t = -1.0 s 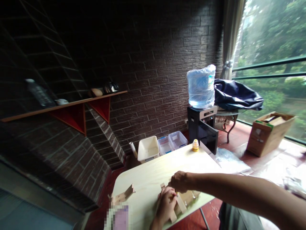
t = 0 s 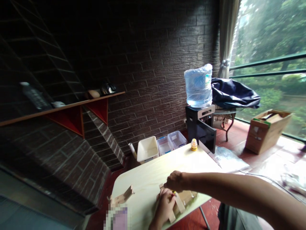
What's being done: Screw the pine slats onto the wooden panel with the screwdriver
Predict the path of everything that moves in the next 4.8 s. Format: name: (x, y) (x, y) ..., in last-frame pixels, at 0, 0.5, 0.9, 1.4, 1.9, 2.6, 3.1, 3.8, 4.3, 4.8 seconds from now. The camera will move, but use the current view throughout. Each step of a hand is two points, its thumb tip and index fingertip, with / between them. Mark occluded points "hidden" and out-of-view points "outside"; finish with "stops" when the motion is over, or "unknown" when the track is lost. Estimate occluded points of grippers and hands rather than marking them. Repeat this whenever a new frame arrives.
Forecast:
left hand: (172, 197)/(174, 198) (172, 197)/(173, 192) (171, 198)/(173, 196) (172, 197)/(174, 196) (171, 198)/(174, 196) (172, 197)/(174, 198) (172, 197)/(173, 198) (172, 198)/(173, 190) (172, 198)/(174, 198) (172, 197)/(174, 194)
right hand: (174, 194)/(171, 189) (169, 194)/(170, 188) (167, 194)/(168, 189) (171, 196)/(172, 191) (168, 195)/(170, 190) stops

